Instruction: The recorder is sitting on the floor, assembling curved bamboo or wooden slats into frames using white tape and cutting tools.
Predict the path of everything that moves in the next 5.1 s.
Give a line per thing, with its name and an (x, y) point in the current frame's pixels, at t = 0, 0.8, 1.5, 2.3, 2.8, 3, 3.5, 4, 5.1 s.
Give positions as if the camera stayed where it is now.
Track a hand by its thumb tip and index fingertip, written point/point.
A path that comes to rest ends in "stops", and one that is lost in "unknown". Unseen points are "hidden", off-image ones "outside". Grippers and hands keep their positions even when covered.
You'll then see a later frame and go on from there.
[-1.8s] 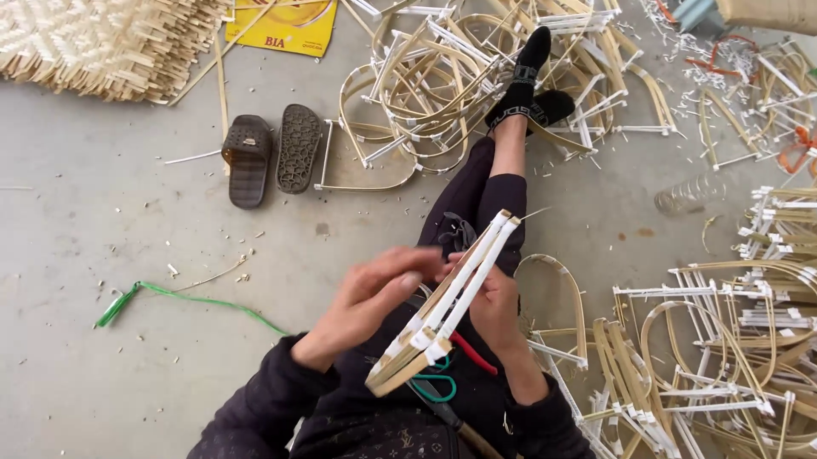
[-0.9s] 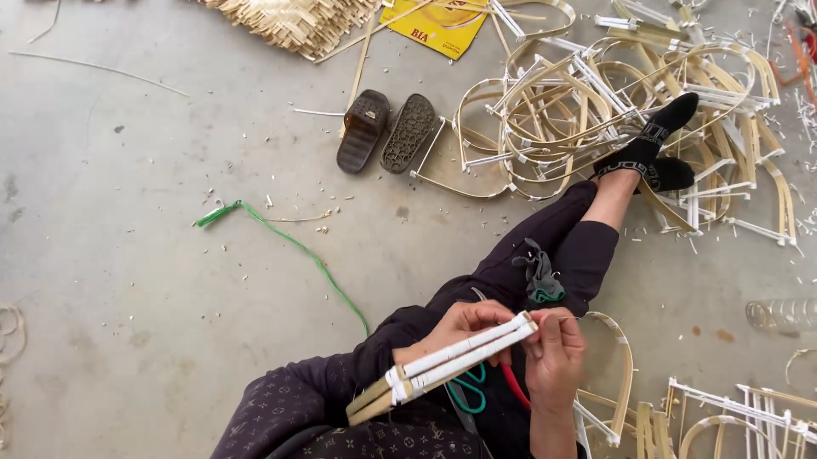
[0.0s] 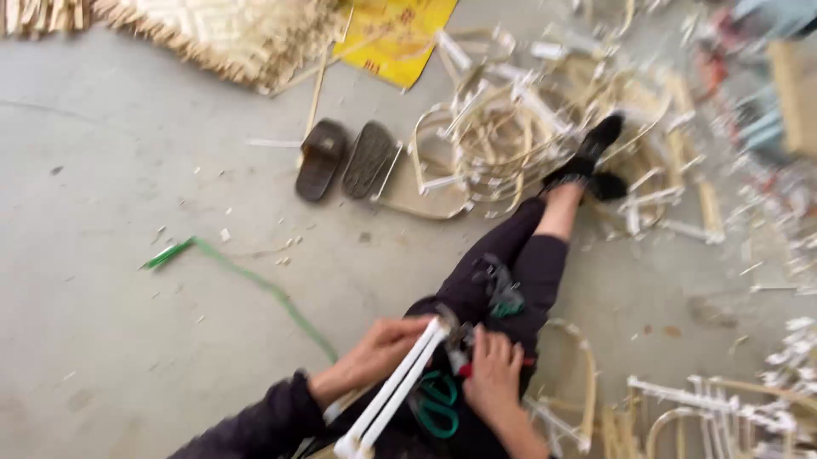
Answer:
curved bamboo frame with white crossbar: (377, 398) (388, 409) (383, 414) (381, 417) (401, 416) (389, 412) (381, 399) (394, 407) (382, 415)
red-handled pruning shears: (466, 351) (495, 357) (477, 352) (471, 349) (488, 356) (489, 346) (517, 320) (498, 332) (481, 357)
left hand: (424, 339)/(442, 323) (436, 334)/(457, 329) (435, 335)/(454, 332) (432, 336)/(450, 337) (440, 341)/(458, 340) (436, 332)/(455, 328) (435, 310)/(452, 304) (439, 316)/(458, 310) (449, 334)/(468, 329)
right hand: (465, 377)/(473, 322) (478, 370)/(492, 347) (473, 366)/(489, 333) (474, 372)/(488, 337) (483, 373)/(500, 341) (482, 361)/(500, 330) (499, 337)/(523, 305) (488, 345)/(500, 311) (490, 367)/(492, 334)

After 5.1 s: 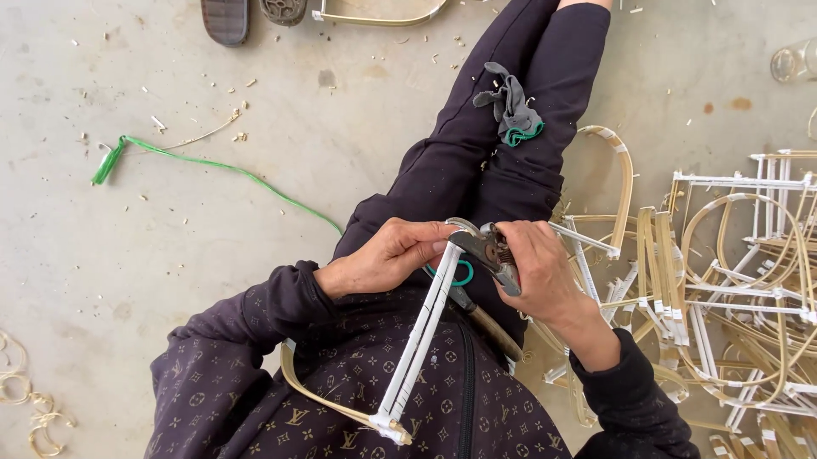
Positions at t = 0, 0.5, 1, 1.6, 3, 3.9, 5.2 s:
curved bamboo frame with white crossbar: (383, 351) (445, 162) (539, 153) (531, 167) outside hidden hidden
curved bamboo frame with white crossbar: (597, 194) (597, 194) (597, 194) (597, 194) (597, 194) (659, 141) (430, 262)
red-handled pruning shears: (492, 252) (487, 217) (494, 218) stops
left hand: (445, 246)/(468, 234) (349, 90)/(352, 39) (459, 237)/(479, 161) (453, 192)/(467, 147) outside (466, 102)/(496, 117) (493, 188)/(516, 148)
right hand: (503, 262)/(501, 228) (489, 262)/(508, 183) (544, 179)/(537, 160) (482, 318)/(507, 286) (698, 124)/(682, 102) (588, 229)/(586, 210) (467, 223)/(465, 209)

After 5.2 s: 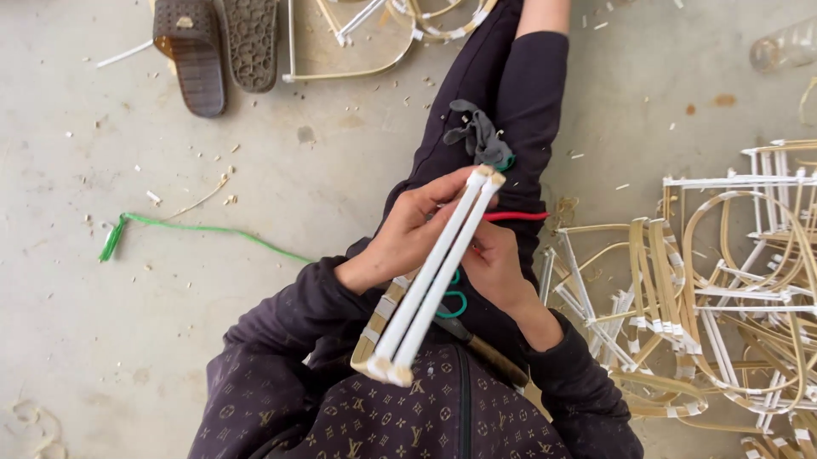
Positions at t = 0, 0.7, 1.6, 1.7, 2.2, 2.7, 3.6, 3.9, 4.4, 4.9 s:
curved bamboo frame with white crossbar: (421, 280) (438, 180) (400, 345) (408, 347) (407, 335) (415, 332) (419, 366) (408, 358) (406, 352) (402, 360)
red-handled pruning shears: (492, 219) (492, 219) (597, 244) (487, 252) (485, 254) (490, 248) (486, 218) (510, 231) (497, 257) (493, 266)
left hand: (463, 205)/(481, 164) (349, 164)/(334, 124) (438, 238)/(457, 224) (442, 248)/(458, 230) (445, 237)/(463, 219) (451, 237)/(470, 221) (452, 278)/(475, 235) (472, 272)/(486, 262) (453, 257)/(476, 249) (439, 248)/(465, 230)
right hand: (453, 238)/(449, 225) (480, 232)/(479, 184) (538, 236)/(562, 204) (508, 251)/(509, 213) (483, 272)/(488, 219) (486, 253)/(491, 227) (458, 259)/(454, 220) (482, 253)/(477, 226) (511, 258)/(511, 226) (492, 280)/(491, 229)

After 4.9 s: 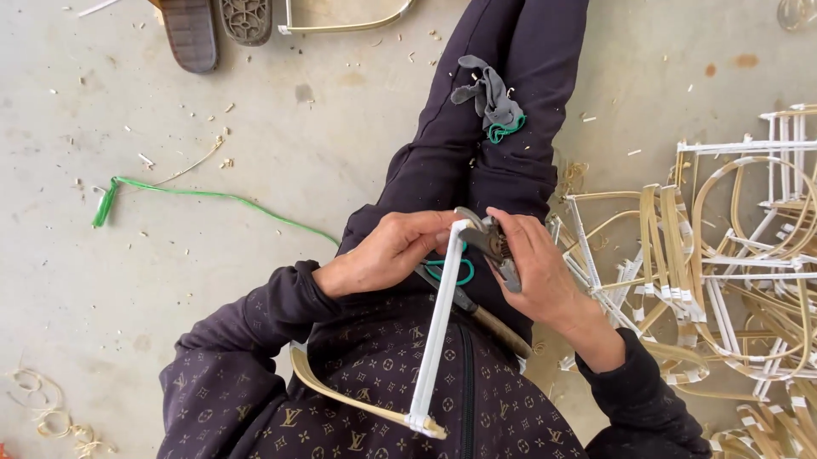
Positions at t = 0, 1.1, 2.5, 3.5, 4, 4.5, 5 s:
curved bamboo frame with white crossbar: (396, 344) (500, 190) (472, 270) (499, 276) (395, 136) (574, 226) (560, 253)
red-handled pruning shears: (495, 249) (458, 205) stops
grey glove with green cuff: (490, 99) (471, 78) (321, 249) (314, 297) (496, 184) (447, 175) (461, 164)
left hand: (438, 227)/(467, 209) (397, 119)/(414, 85) (350, 172)/(413, 148) (396, 174)/(429, 133) (326, 234)/(242, 191) (507, 356)/(520, 376) (487, 358)/(530, 302)
right hand: (492, 260)/(494, 208) (477, 129)/(475, 72) (395, 267)/(386, 257) (404, 309)/(394, 295) (539, 192)/(540, 174) (439, 176)/(438, 180) (475, 165)/(449, 175)

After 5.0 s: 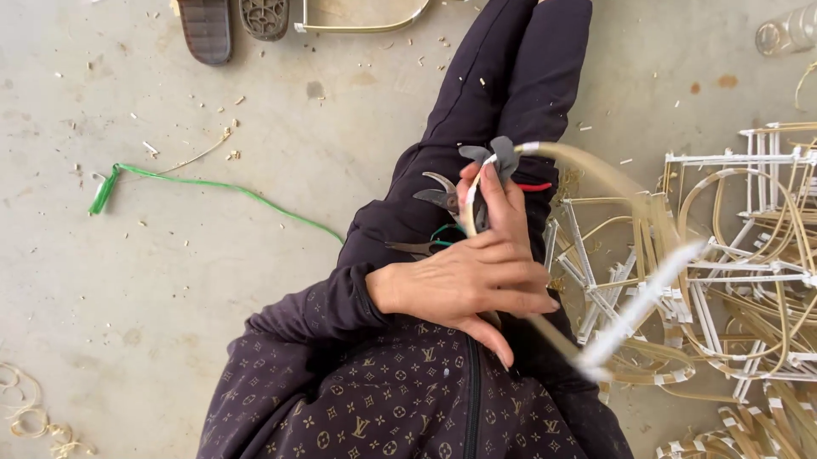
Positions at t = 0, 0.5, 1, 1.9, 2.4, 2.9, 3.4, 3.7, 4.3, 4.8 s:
curved bamboo frame with white crossbar: (581, 255) (624, 246) (574, 165) (530, 163) (535, 166) (505, 139) (523, 189) (516, 187) (514, 180) (504, 135)
grey glove with green cuff: (494, 163) (494, 176) (501, 174) (496, 183) (492, 166) (478, 218) (504, 197) (521, 184) (558, 155) (514, 162)
left hand: (509, 356)/(554, 301) (512, 313)/(542, 302) (474, 266)/(500, 235) (473, 221)/(483, 181) (456, 217)/(472, 189) (446, 215)/(462, 210) (447, 237)/(466, 216) (445, 243)/(466, 223) (424, 211)/(437, 192) (379, 180)/(351, 140)
right hand: (496, 167)/(467, 176) (478, 179)/(472, 184) (483, 176)/(494, 161) (475, 181)/(480, 176) (480, 184)/(476, 165) (473, 190)/(469, 189) (536, 143)/(518, 157) (564, 128)/(551, 131) (551, 128)/(546, 116) (518, 163)/(501, 150)

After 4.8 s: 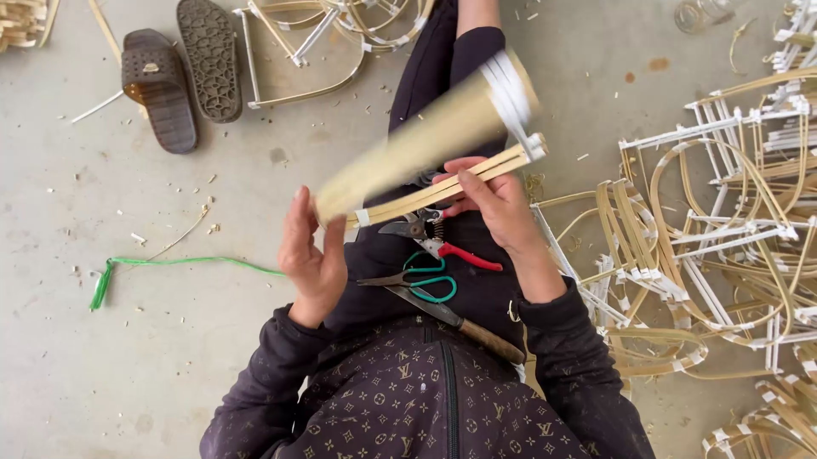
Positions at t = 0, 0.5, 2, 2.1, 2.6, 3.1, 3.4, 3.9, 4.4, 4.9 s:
curved bamboo frame with white crossbar: (440, 153) (450, 219) hidden hidden hidden hidden hidden hidden hidden hidden
curved bamboo frame with white crossbar: (715, 229) (715, 229) (444, 248) (397, 217) (367, 250) (405, 340) (403, 344) (399, 354) (385, 340) (432, 281)
red-handled pruning shears: (434, 236) (434, 236) (434, 236) (434, 236) (444, 241) (576, 218) (480, 235) (456, 256) (478, 226) (520, 199)
grey glove with green cuff: (461, 173) (432, 186) stops
left hand: (337, 216)/(302, 187) (435, 274)/(447, 247) (447, 173)/(462, 163) (414, 159)/(430, 148) (374, 188)/(387, 168) (404, 239)/(417, 203) (415, 241)/(432, 224) (416, 250)/(434, 231) (430, 246)/(449, 236) (406, 328)/(449, 284)
right hand: (464, 175)/(449, 167) (455, 181)/(444, 181) (582, 206)/(539, 164) (514, 209)/(504, 174) (465, 259)/(447, 213) (519, 225)/(542, 199) (474, 250)/(482, 206) (457, 272)/(461, 223) (459, 235)/(469, 222) (483, 230)/(477, 203)

